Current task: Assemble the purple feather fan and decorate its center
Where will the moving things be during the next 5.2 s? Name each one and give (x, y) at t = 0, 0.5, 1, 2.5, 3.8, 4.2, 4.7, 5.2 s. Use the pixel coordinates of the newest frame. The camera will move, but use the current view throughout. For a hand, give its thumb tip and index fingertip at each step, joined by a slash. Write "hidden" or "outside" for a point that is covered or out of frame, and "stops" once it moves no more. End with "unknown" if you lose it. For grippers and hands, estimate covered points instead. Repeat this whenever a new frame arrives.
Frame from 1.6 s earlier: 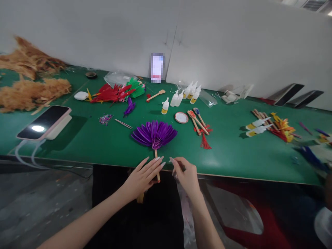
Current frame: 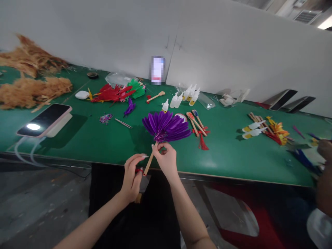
purple feather fan with wooden handle: (163, 131) (168, 125) (144, 113) (162, 127) (160, 136) (160, 136) (161, 136) (164, 136)
single purple feather: hidden hidden hidden (138, 140) (151, 152) (152, 153) (152, 151) (160, 127)
left hand: (138, 170)/(144, 158) (149, 160)/(153, 149) (144, 152)/(149, 148) (152, 160)/(153, 152) (143, 167)/(153, 157) (142, 167)/(154, 160) (138, 160)/(152, 157) (155, 122)/(159, 119)
right hand: (153, 145)/(156, 150) (156, 140)/(157, 145) (158, 145)/(158, 144) (156, 146)/(157, 140) (165, 148)/(165, 144) (170, 149)/(168, 154) (172, 151)/(169, 155) (173, 150)/(172, 149)

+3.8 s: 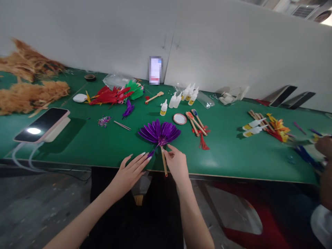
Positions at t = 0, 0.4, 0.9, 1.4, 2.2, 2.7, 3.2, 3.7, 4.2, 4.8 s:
single purple feather: (151, 154) (152, 155) (152, 153) (159, 128) (165, 126) (166, 124) (164, 123) (163, 125) stops
left hand: (144, 169)/(153, 159) (143, 169)/(154, 162) (138, 163)/(152, 159) (154, 124)/(158, 120) (168, 120)/(169, 116) (168, 117)/(170, 113) (166, 117)/(165, 115) (164, 119)/(163, 118) stops
right hand: (165, 150)/(165, 145) (170, 150)/(168, 155) (172, 153)/(170, 156) (174, 151)/(173, 150) (164, 134)/(165, 134) (165, 133)/(164, 135) (168, 132)/(166, 133) (162, 151)/(167, 133) (163, 150)/(166, 134) (163, 150)/(164, 135)

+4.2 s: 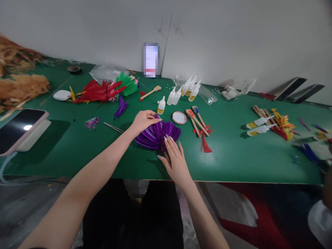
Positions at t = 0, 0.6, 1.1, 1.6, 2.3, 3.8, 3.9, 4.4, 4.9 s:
left hand: (162, 121)/(158, 119) (162, 122)/(161, 120) (159, 118)/(161, 116) (160, 124)/(163, 119) (162, 126)/(164, 119) (160, 121)/(163, 119) (161, 122)/(163, 118) (159, 118)/(163, 115) (163, 129)/(165, 118)
right hand: (161, 156)/(164, 138) (161, 156)/(162, 140) (161, 156)/(160, 141) (161, 156)/(160, 141) (161, 156)/(163, 139) (160, 157)/(160, 142) stops

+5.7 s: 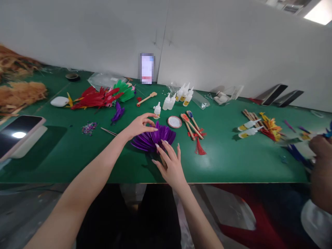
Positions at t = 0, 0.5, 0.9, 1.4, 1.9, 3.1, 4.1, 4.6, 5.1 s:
single purple feather: (155, 129) (130, 109) (130, 116) stops
small glue bottle with yellow label: (157, 111) (157, 111) (157, 109) (156, 133) (158, 139) (167, 136) (164, 134) stops
left hand: (157, 130)/(158, 117) (128, 109)/(123, 105) (128, 105)/(126, 103) (155, 115)/(159, 124) (165, 127)/(161, 124) (168, 119)/(169, 131) (166, 113)/(171, 120) (167, 112)/(171, 121) (163, 110)/(170, 125)
right hand: (157, 160)/(157, 146) (168, 130)/(179, 116) (151, 111)/(157, 104) (163, 134)/(154, 121) (186, 144)/(187, 134) (182, 119)/(169, 121) (171, 106)/(163, 116) (174, 116)/(172, 114) (177, 130)/(176, 122)

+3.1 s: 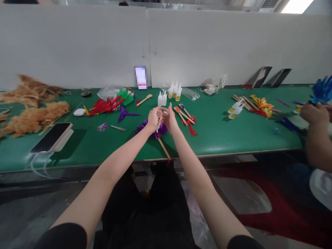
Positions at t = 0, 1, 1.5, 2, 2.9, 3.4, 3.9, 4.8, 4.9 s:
small glue bottle with yellow label: (159, 120) (157, 120) (155, 119) (157, 119) (158, 121) (159, 121) (158, 114) (152, 113) (153, 116)
left hand: (159, 108)/(159, 116) (157, 105)/(161, 109) (156, 103)/(160, 109) (153, 102)/(159, 111) (155, 103)/(158, 107) (156, 107)/(158, 112) (157, 95)/(160, 107) (157, 99)/(153, 101) (159, 103)/(153, 103)
right hand: (168, 106)/(160, 110) (159, 98)/(155, 107) (164, 106)/(162, 105) (169, 118)/(168, 112) (160, 97)/(151, 105) (160, 100)/(151, 107) (165, 91)/(152, 99) (168, 107)/(164, 112) (167, 109)/(164, 113)

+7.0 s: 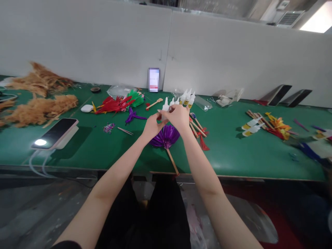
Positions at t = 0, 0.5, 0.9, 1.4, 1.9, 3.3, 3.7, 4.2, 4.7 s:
single purple feather: (140, 118) (140, 118) (140, 118) (145, 118) hidden (163, 124) (164, 127) (164, 129) hidden
left hand: (168, 122)/(165, 117) (166, 117)/(163, 115) (168, 121)/(165, 117) (144, 116)/(146, 111) (141, 118)/(144, 119) (167, 122)/(164, 122) (168, 126)/(165, 126) (167, 129)/(164, 127) (160, 120)/(161, 122)
right hand: (160, 109)/(169, 116) (177, 113)/(175, 114) (178, 115)/(176, 117) (180, 115)/(178, 115) (180, 117)/(178, 117) (178, 145)/(176, 146) (166, 153)/(175, 136) (165, 153)/(172, 136) (164, 153)/(166, 138)

